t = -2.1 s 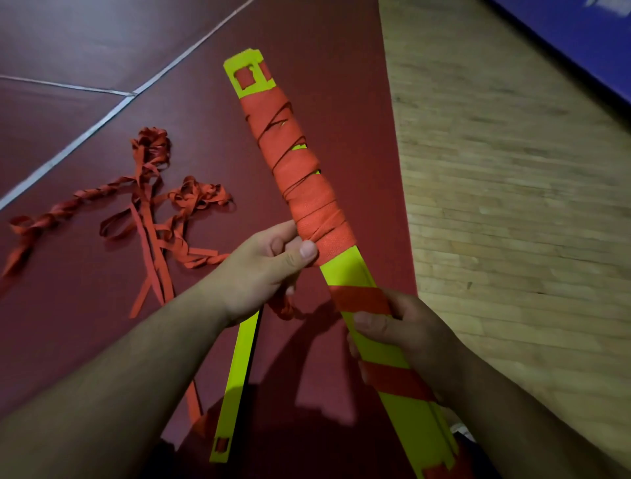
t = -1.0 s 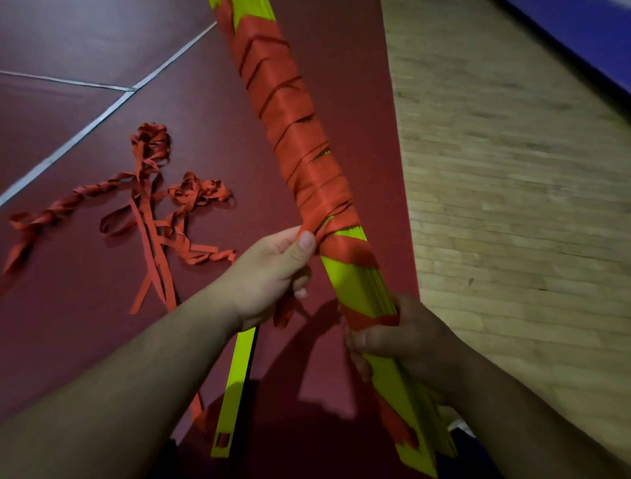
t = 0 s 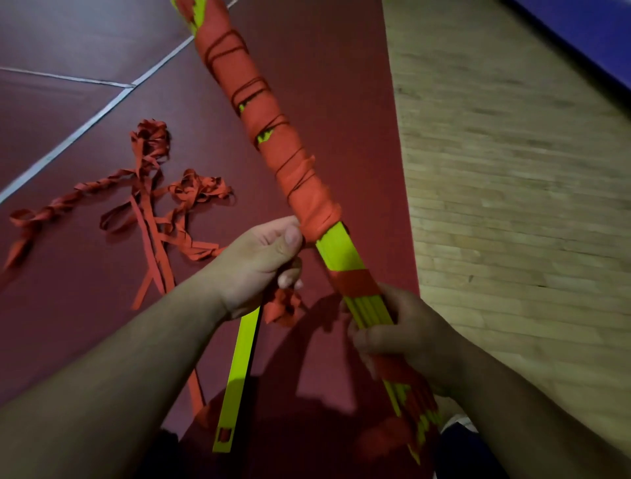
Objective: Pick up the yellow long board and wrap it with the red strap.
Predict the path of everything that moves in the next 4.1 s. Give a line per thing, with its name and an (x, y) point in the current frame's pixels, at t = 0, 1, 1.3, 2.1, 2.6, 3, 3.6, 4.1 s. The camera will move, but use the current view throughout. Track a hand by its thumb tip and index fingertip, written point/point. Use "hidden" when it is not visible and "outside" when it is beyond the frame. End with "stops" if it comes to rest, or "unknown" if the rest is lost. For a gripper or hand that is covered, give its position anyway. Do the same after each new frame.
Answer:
bundle of long yellow boards: (315, 215) (322, 196) (332, 188) (371, 29) hidden hidden hidden outside
long red strap: (293, 252) (301, 230) (309, 233) (340, 117) hidden hidden (365, 151) (439, 117)
left hand: (305, 231)/(334, 239) (321, 231)/(302, 239) (315, 241)/(314, 249) (339, 126)/(348, 146) unknown
right hand: (351, 346)/(341, 309) (345, 314)/(360, 294) (352, 308)/(366, 292) (409, 234)/(433, 209) unknown

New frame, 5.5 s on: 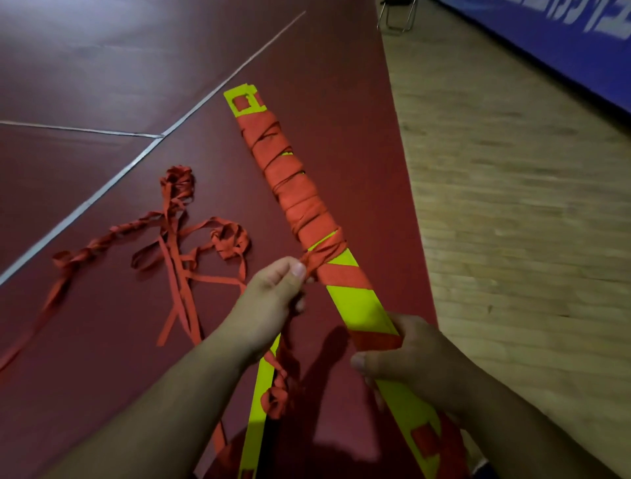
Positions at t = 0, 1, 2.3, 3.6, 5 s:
bundle of long yellow boards: (337, 272) (316, 254) (302, 249) (322, 247) (336, 218)
long red strap: (304, 267) (300, 273) (307, 276) (307, 273) (309, 251)
left hand: (306, 261)/(313, 285) (316, 246)/(310, 282) (340, 259)/(325, 275) (334, 261)/(319, 286) (316, 250)/(302, 270)
right hand: (351, 367)/(357, 348) (334, 343)/(350, 310) (340, 359)/(358, 302) (333, 350)/(357, 315) (359, 323)/(375, 317)

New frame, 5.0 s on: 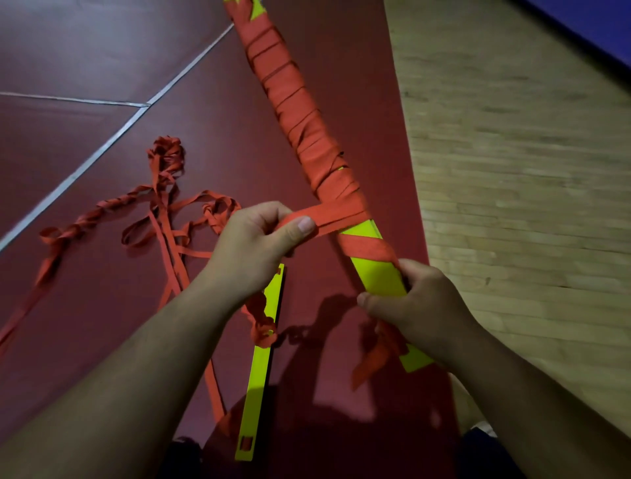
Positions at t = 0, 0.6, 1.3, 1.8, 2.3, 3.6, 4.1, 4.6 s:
bundle of long yellow boards: (330, 183) (317, 201) (334, 226) (299, 225) (329, 182) (317, 196) (293, 211) (313, 216)
long red strap: (301, 219) (312, 261) (312, 265) (302, 261) (323, 247) (318, 254) (294, 250) (309, 272)
left hand: (308, 218)/(293, 239) (331, 222)/(328, 237) (332, 236)/(332, 264) (341, 241)/(316, 262) (339, 248)/(345, 255) (322, 229)/(324, 266) (325, 235)/(313, 245) (316, 222)/(353, 240)
right hand: (355, 296)/(372, 289) (355, 312)/(334, 305) (366, 312)/(345, 306) (327, 337)/(339, 294) (364, 333)/(347, 308) (370, 313)/(334, 292) (335, 328)/(345, 298) (343, 319)/(335, 310)

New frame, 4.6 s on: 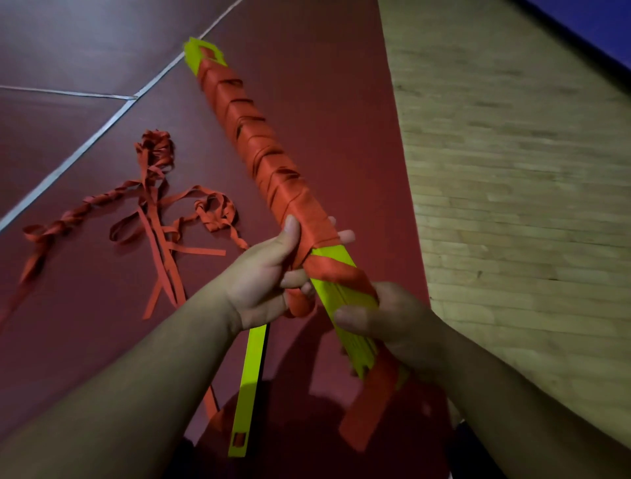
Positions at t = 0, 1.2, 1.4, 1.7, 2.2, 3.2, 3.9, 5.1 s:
bundle of long yellow boards: (301, 209) (178, 185) (185, 189) (212, 182) (166, 178) (190, 185) outside (108, 138)
long red strap: (298, 267) (270, 261) (271, 257) (306, 265) (326, 302) (403, 397) (467, 406) (354, 327)
left hand: (304, 215)/(343, 234) (240, 187)/(262, 197) (239, 181)/(267, 191) (278, 196)/(306, 201) (240, 188)/(258, 198) (252, 188)/(265, 192) outside (194, 107)/(273, 129)
right hand: (332, 315)/(323, 305) (364, 309)/(350, 312) (296, 350)/(300, 309) (270, 311)/(278, 291) (319, 315)/(332, 353) outside/(385, 447) (468, 469)/(499, 478) (377, 285)/(326, 276)

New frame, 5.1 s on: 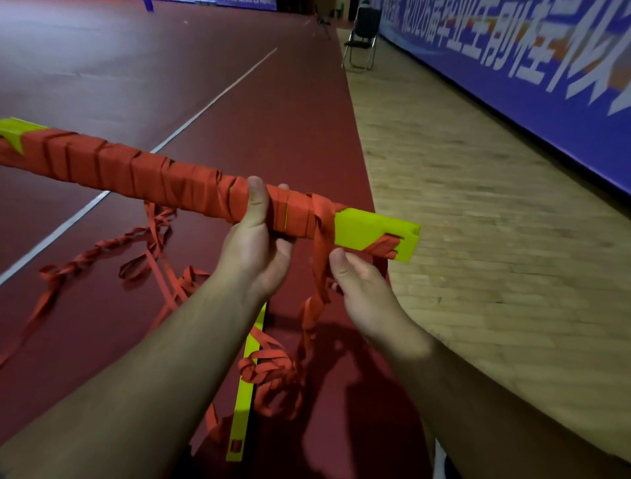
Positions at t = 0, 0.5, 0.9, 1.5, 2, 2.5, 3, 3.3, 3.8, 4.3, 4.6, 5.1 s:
bundle of long yellow boards: (212, 193) (204, 233) (221, 238) (236, 217) (268, 236) (280, 259) (282, 264) (294, 263) (286, 258) (285, 253) (284, 263) (282, 256)
long red strap: (321, 277) (314, 272) (298, 266) (301, 281) (316, 302) (322, 295) (317, 322) (317, 315) (314, 315) (312, 321) (309, 324) (304, 324)
left hand: (257, 181)/(280, 188) (246, 227)/(264, 230) (247, 223)/(264, 234) (252, 224)/(252, 218) (293, 249)/(291, 250) (271, 238)/(289, 238) (290, 242)/(281, 250) (302, 251)/(289, 254) (288, 237)/(302, 252) (288, 242)/(274, 238) (281, 233)/(295, 237) (284, 237)/(284, 241)
right hand: (328, 247)/(308, 259) (318, 274)/(317, 294) (310, 289)/(306, 276) (314, 298)/(303, 286) (296, 318)/(308, 289) (304, 312)/(315, 299) (315, 321)/(322, 320) (297, 334)/(318, 328) (302, 345)/(308, 336) (296, 342)/(314, 330) (309, 341)/(304, 333) (288, 350)/(302, 332)

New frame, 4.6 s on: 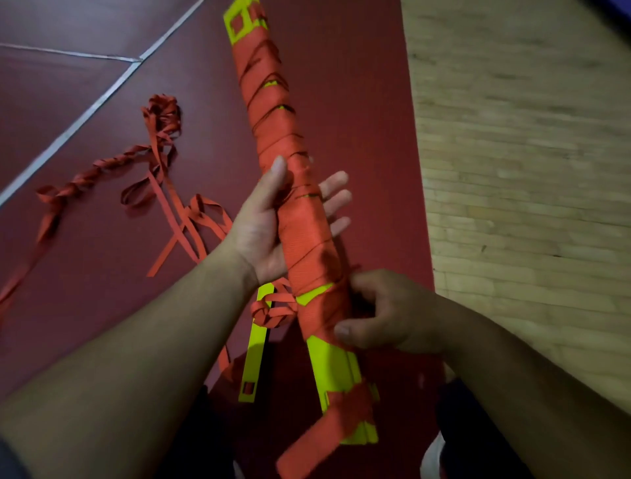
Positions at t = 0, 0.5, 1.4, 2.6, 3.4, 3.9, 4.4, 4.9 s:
bundle of long yellow boards: (301, 209) (299, 196) (287, 199) (276, 188) (279, 195) (285, 212) (306, 216) (305, 208)
long red strap: (337, 304) (329, 301) (317, 310) (337, 313) (344, 287) (317, 274) (316, 274) (342, 267)
left hand: (298, 158)/(321, 167) (303, 165)/(303, 172) (294, 154)/(305, 198) (287, 160)/(303, 194) (296, 167)/(314, 172) (294, 180)/(301, 200) (310, 181)/(329, 194) (271, 185)/(295, 208)
right hand: (335, 330)/(328, 318) (303, 342)/(325, 308) (315, 311)/(333, 321) (354, 322)/(353, 315) (319, 318)/(317, 298) (320, 263)/(332, 311) (328, 295)/(296, 310) (355, 241)/(380, 283)

